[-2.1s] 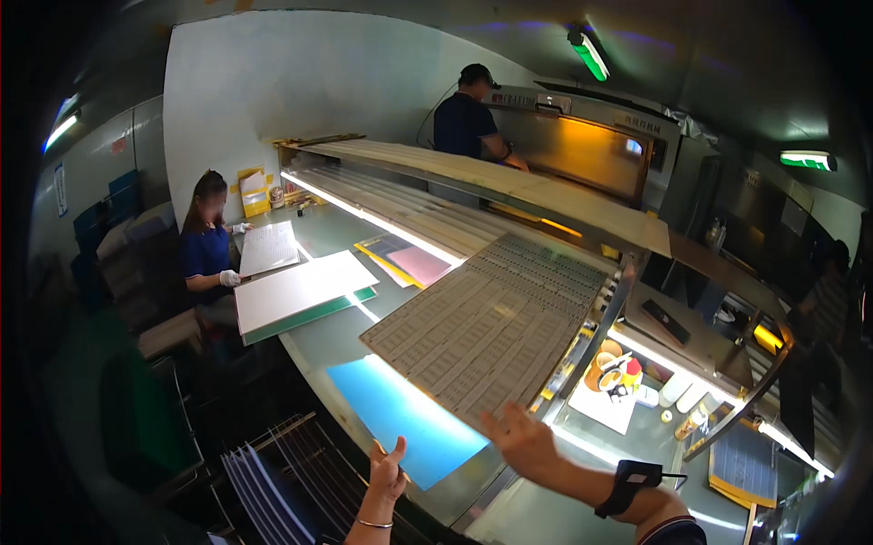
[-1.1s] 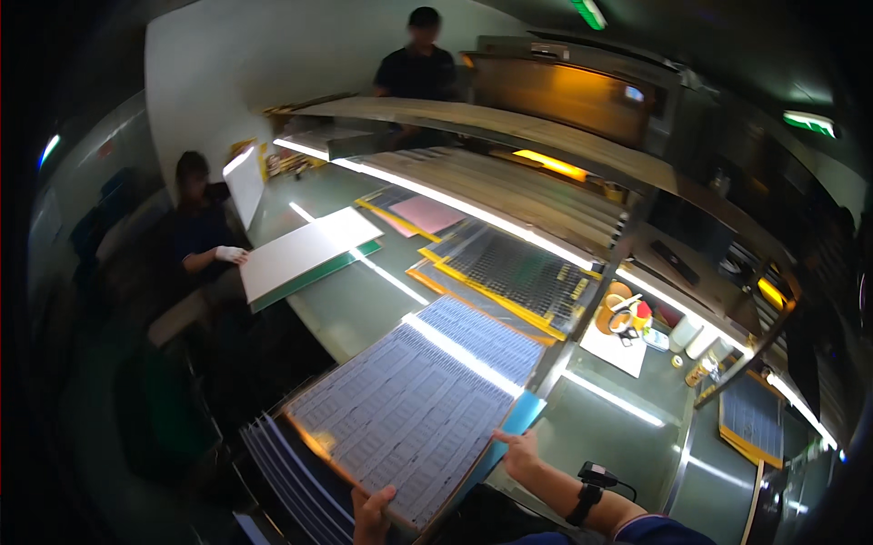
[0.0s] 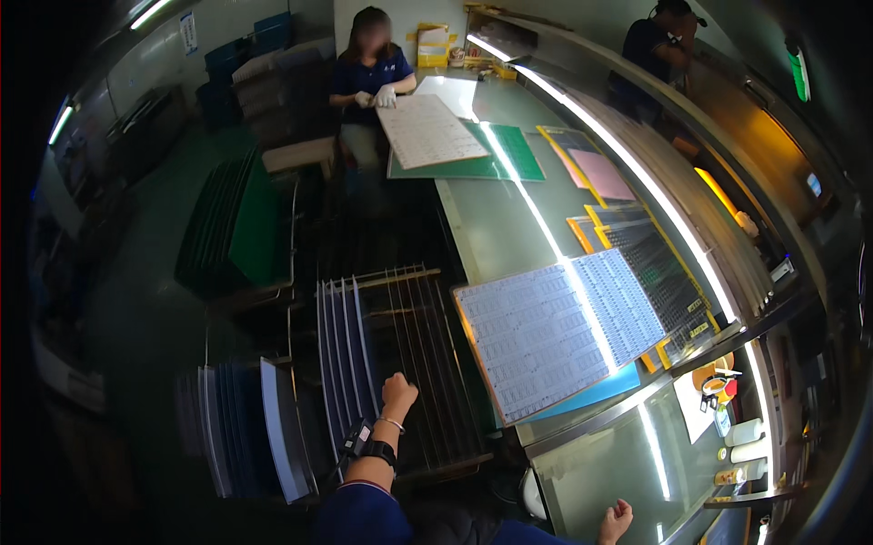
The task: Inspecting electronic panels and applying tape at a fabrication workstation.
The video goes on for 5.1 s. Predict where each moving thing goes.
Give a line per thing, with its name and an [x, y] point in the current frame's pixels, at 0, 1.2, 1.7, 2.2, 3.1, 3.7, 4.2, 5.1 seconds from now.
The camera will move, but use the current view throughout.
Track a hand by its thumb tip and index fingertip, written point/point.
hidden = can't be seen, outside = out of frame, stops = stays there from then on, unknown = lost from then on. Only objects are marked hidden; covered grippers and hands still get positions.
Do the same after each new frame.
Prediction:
pale blue copper-edged panel: [559, 334] [559, 334] [559, 334] [569, 335] [535, 333] [552, 341] stops
pale blue copper-edged panel: [379, 354] [634, 473] [606, 509] [593, 515] [589, 516] [595, 517] [605, 529] [623, 517]
clear film with blocky circuit pattern: [559, 334] [559, 334] [559, 334] [570, 336] [538, 335] [565, 348] stops
left hand: [413, 385]/[403, 381] [596, 528]/[601, 515] outside [541, 405]/[546, 377] [445, 389]/[444, 388] [509, 446]/[510, 435] [516, 433]/[516, 432] [600, 440]/[585, 442]
right hand: [611, 509]/[619, 502] outside outside outside outside outside outside outside

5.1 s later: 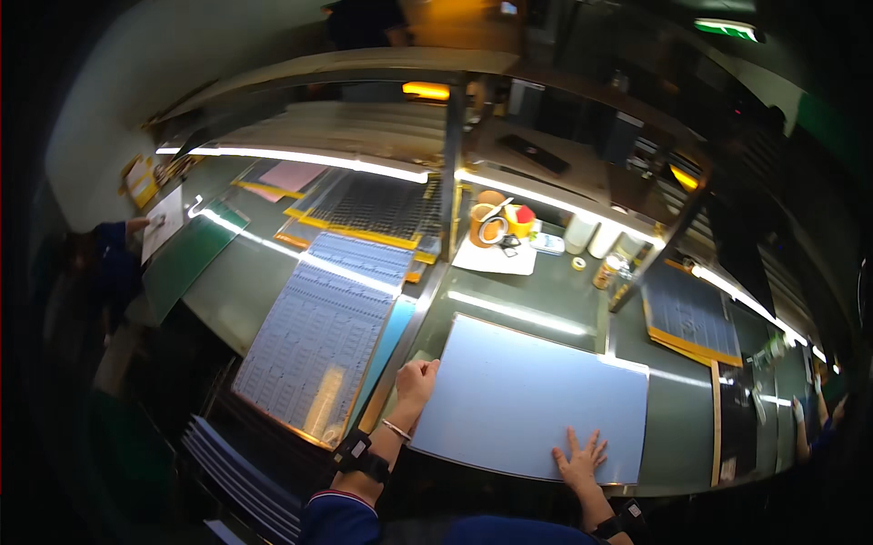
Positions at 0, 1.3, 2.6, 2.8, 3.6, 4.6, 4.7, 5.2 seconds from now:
clear film with blocky circuit pattern: [325, 334] [319, 336] [379, 391] [383, 393] [534, 398] [537, 404] [548, 407] [552, 408]
left hand: [435, 362]/[427, 374] [337, 432]/[335, 431] [302, 469]/[317, 471] [282, 472]/[286, 468] [419, 434]/[440, 411] [400, 444]/[424, 414] [399, 446]/[423, 416] [391, 449]/[417, 418]
right hand: [551, 453]/[569, 430] [389, 400]/[367, 370] [389, 490]/[366, 484] [473, 495]/[482, 484] [657, 467]/[657, 464] [648, 436]/[652, 424] [648, 405]/[656, 390] [644, 382]/[645, 366]

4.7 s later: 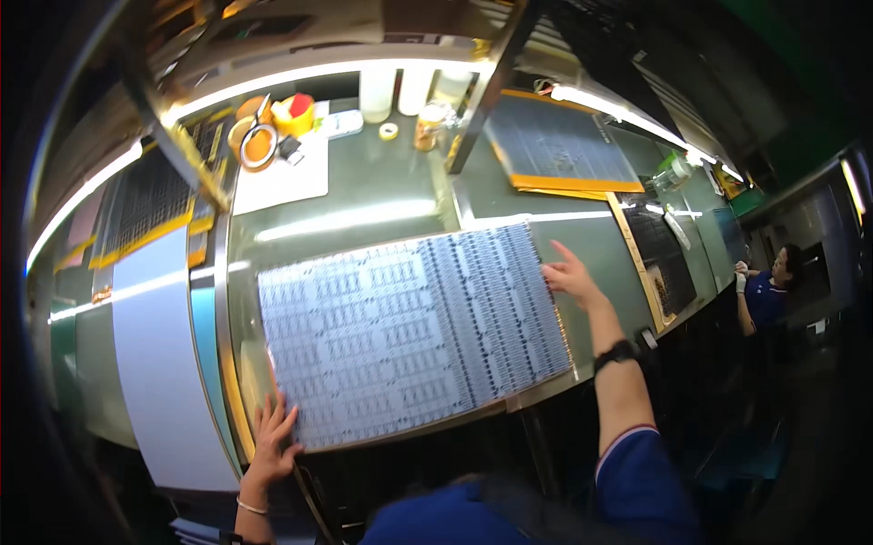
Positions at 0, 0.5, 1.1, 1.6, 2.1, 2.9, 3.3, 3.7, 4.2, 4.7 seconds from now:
pale blue copper-edged panel: [416, 334] [416, 334] [416, 334] [416, 334] [416, 334] [416, 334] [416, 334] [439, 349] [419, 323] [473, 296]
clear film with blocky circuit pattern: [416, 334] [423, 328] [424, 326] [424, 326] [424, 326] [424, 326] [424, 326] [440, 355] hidden hidden
left hand: [298, 452]/[295, 409] [296, 457]/[293, 412] [319, 436]/[307, 403] [276, 290]/[259, 271] [278, 299]/[257, 277] [289, 413]/[277, 384] [298, 446]/[298, 428] [286, 436]/[262, 423] [331, 423]/[332, 425] [256, 433]/[214, 418]
right hand: [545, 272]/[549, 247] [529, 242]/[523, 222] [514, 244]/[521, 224] [537, 345]/[554, 302] [550, 375]/[564, 332] [527, 319]/[552, 293] [479, 388]/[491, 354] [535, 376]/[531, 375] [428, 247]/[429, 211] [473, 373]/[477, 339]

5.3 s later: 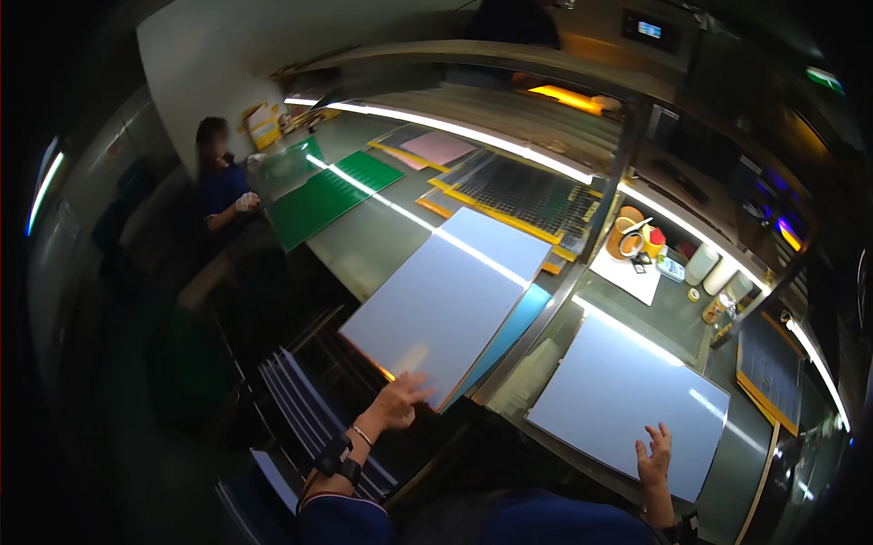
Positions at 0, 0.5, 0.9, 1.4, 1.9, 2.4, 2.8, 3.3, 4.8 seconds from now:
pale blue copper-edged panel: [450, 302] [441, 307] [418, 309] [525, 366] [554, 373] [590, 385] [597, 384] [604, 383] [615, 400]
clear film with wavy circuit pattern: hidden hidden hidden [532, 373] [557, 374] [585, 382] [593, 383] [602, 382] [618, 402]
left hand: [410, 400]/[422, 382] [354, 342]/[356, 350] [343, 338]/[336, 326] [535, 472]/[556, 456] [444, 427]/[446, 423] [503, 458]/[512, 442] [530, 474]/[542, 449] [540, 468]/[552, 444] [554, 485]/[561, 442]
right hand: [637, 445]/[646, 429] [636, 465]/[645, 450] [616, 464]/[623, 450] [634, 362]/[590, 366] [597, 402]/[590, 399] [508, 496]/[503, 489] [529, 502]/[548, 475] [562, 516]/[562, 486] [558, 509]/[560, 501]

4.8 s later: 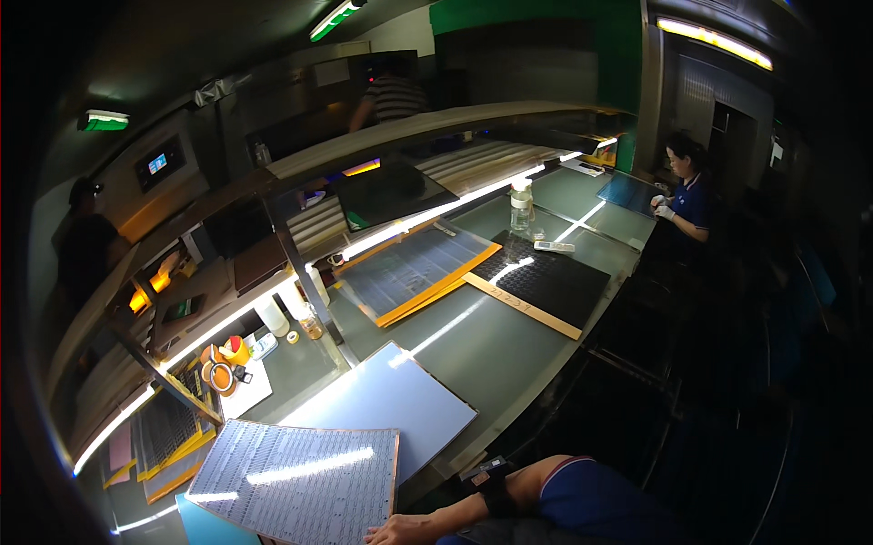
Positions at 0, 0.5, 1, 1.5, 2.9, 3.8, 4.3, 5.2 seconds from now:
pale blue copper-edged panel: [303, 484] [295, 489] [295, 491] [301, 494] [304, 499] hidden hidden outside
clear film with wavy circuit pattern: [303, 484] [286, 494] [285, 497] [291, 498] [289, 491] [312, 463] [328, 455] [344, 436]
left hand: outside/[331, 536] outside/[339, 538] outside/[331, 537] outside/[337, 541] [296, 544]/[285, 534] unknown
right hand: outside outside/[399, 544] outside/[380, 540] outside [363, 466]/[362, 470] [363, 383]/[365, 384] [383, 373]/[385, 373] [415, 357]/[417, 357]

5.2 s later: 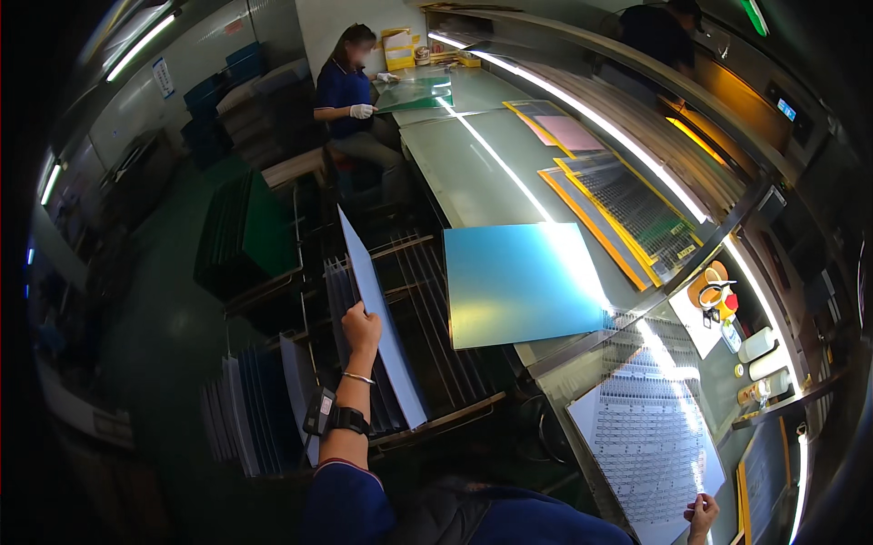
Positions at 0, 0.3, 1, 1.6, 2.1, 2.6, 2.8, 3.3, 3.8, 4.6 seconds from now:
pale blue copper-edged panel: [382, 327] [400, 324] [400, 324] [400, 324] [400, 324] [400, 324] [400, 324] [400, 324] [400, 324] hidden
clear film with wavy circuit pattern: [641, 416] [643, 418] [664, 462] [668, 436] [645, 441] [629, 451] [645, 441] [642, 443] [646, 451] [648, 458]
left hand: [368, 312]/[368, 306] [390, 301]/[365, 285] [567, 501]/[591, 493] [593, 396]/[605, 377] [554, 410]/[585, 404] unknown
right hand: [701, 496]/[700, 496] [697, 500]/[696, 500] outside/[689, 544] [699, 537]/[698, 534] [688, 539]/[694, 535] [688, 541]/[693, 537] [687, 543]/[691, 539] [680, 544]/[683, 541] [701, 515]/[709, 509] [707, 491]/[714, 479]

